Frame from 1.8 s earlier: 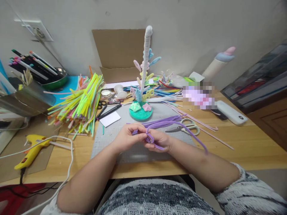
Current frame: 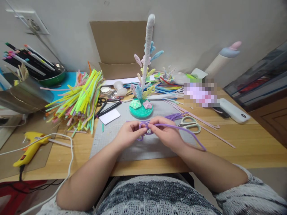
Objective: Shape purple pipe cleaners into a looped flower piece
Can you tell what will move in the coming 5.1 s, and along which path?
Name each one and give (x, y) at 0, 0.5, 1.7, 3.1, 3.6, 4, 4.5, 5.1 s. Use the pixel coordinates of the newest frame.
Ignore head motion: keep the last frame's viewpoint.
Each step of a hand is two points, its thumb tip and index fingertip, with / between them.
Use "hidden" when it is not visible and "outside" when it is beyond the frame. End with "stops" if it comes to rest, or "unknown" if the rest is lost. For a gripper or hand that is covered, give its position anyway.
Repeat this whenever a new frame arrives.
left hand: (149, 130)/(148, 130) (149, 129)/(146, 133) (147, 127)/(144, 132) (147, 127)/(144, 132) (146, 127)/(143, 122) (144, 127)/(146, 126) (143, 127)/(145, 129) (144, 127)/(142, 119)
right hand: (148, 125)/(149, 127) (145, 125)/(146, 125) (149, 119)/(151, 125) (145, 127)/(146, 128) (147, 122)/(149, 124) (147, 123)/(147, 125) (146, 124)/(145, 127) (147, 122)/(150, 124)

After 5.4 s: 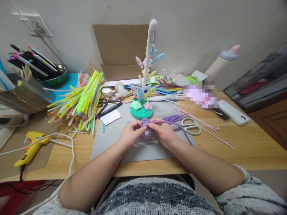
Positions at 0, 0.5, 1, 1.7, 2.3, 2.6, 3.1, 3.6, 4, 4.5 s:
looped purple pipe cleaner piece: (145, 125) (144, 126) (144, 127) (148, 134) (147, 134) (146, 133) (151, 136) (147, 133) (149, 132) (148, 129)
left hand: (149, 127)/(147, 129) (148, 127)/(144, 130) (149, 128)/(144, 131) (150, 132)/(149, 134) (150, 133)/(148, 134) (147, 126)/(144, 127) (150, 133)/(149, 123) (144, 125)/(144, 124) (145, 128)/(146, 126) (146, 127)/(143, 125)
right hand: (148, 124)/(149, 125) (151, 118)/(152, 122) (148, 124)/(149, 123) (147, 123)/(150, 126) (147, 125)/(149, 128) (146, 125)/(146, 122) (145, 133)/(146, 136) (144, 133)/(142, 132) (146, 130)/(144, 131) (147, 129)/(146, 129)

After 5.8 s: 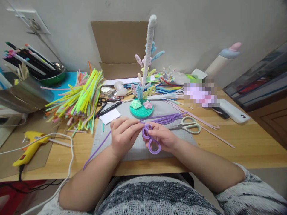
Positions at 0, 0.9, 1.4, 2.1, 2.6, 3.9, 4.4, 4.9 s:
looped purple pipe cleaner piece: (148, 133) (149, 131) (146, 128) (142, 124) (148, 130) (145, 130) stops
left hand: (140, 127)/(143, 126) (140, 127)/(141, 124) (147, 129)/(141, 126) (140, 124)/(140, 121) (149, 130)/(147, 127) (147, 127)/(146, 129) (149, 130)/(148, 132) (147, 131)/(145, 135)
right hand: (148, 131)/(144, 130) (149, 129)/(150, 128) (153, 134)/(149, 131) (151, 130)/(146, 122) (151, 127)/(150, 126) (149, 124)/(148, 123) (148, 124)/(149, 123) (147, 127)/(146, 127)

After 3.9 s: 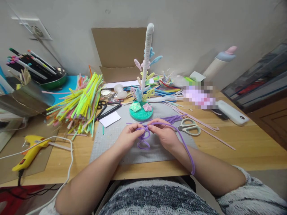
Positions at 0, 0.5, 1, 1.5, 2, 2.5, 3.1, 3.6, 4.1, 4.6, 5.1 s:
looped purple pipe cleaner piece: (145, 133) (146, 134) (146, 134) (146, 134) (145, 134) (146, 135) (145, 136) (145, 138) (136, 125) (139, 122) (140, 120)
left hand: (147, 130)/(146, 132) (149, 133)/(148, 135) (147, 134)/(145, 137) (145, 135)/(145, 138) (144, 133)/(146, 135) (146, 133)/(146, 132) (147, 131)/(145, 131) (148, 133)/(144, 132) (130, 118)/(126, 117) (133, 117)/(131, 115) (134, 118)/(131, 120)
right hand: (149, 126)/(148, 125) (148, 127)/(149, 126) (147, 130)/(146, 129) (146, 130)/(146, 129) (153, 130)/(149, 124) (146, 134)/(147, 132) (145, 133)/(147, 133) (144, 134)/(149, 135) (145, 131)/(144, 130) (153, 122)/(149, 121) (168, 122)/(165, 118)

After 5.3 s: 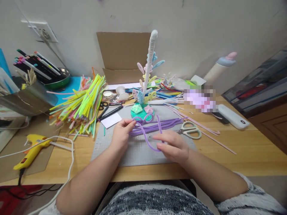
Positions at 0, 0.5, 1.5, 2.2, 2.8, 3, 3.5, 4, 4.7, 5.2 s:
looped purple pipe cleaner piece: (143, 124) (144, 127) (145, 129) (146, 130) (146, 130) (146, 131) (148, 130) (143, 127) (155, 135) (153, 133)
left hand: (136, 121)/(134, 123) (140, 124)/(137, 125) (140, 124)/(138, 125) (143, 127)/(142, 129) (142, 126)/(140, 128) (144, 126)/(141, 128) (146, 129)/(142, 129) (138, 123)/(137, 124) (146, 134)/(144, 134) (147, 132)/(144, 133)
right hand: (161, 149)/(155, 151) (156, 148)/(149, 146) (152, 135)/(148, 137) (152, 133)/(149, 132) (153, 129)/(150, 128) (152, 131)/(150, 132) (151, 132)/(148, 130) (145, 131)/(142, 131) (153, 126)/(152, 127) (152, 134)/(152, 134)

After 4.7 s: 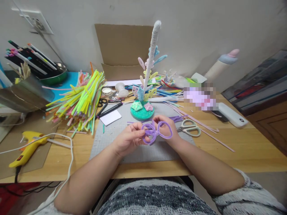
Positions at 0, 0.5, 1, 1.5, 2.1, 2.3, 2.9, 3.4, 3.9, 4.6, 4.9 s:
looped purple pipe cleaner piece: (155, 132) (154, 130) (150, 127) (150, 129) (145, 131) (146, 129) (151, 130) (146, 125) (145, 125) (149, 124) (149, 124)
left hand: (147, 131)/(145, 131) (148, 129)/(144, 131) (149, 132)/(147, 128) (147, 131)/(147, 130) (149, 134)/(147, 133) (150, 132)/(148, 130) (149, 133)/(147, 134) (143, 123)/(140, 125) (147, 129)/(143, 122) (146, 128)/(145, 128) (145, 131)/(148, 129)
right hand: (153, 123)/(152, 124) (153, 131)/(152, 131) (150, 127)/(151, 128) (149, 127)/(149, 128) (150, 130)/(147, 123) (148, 126)/(148, 128) (147, 132)/(146, 132) (155, 119)/(153, 121) (146, 128)/(146, 128) (149, 126)/(150, 126) (148, 126)/(148, 126)

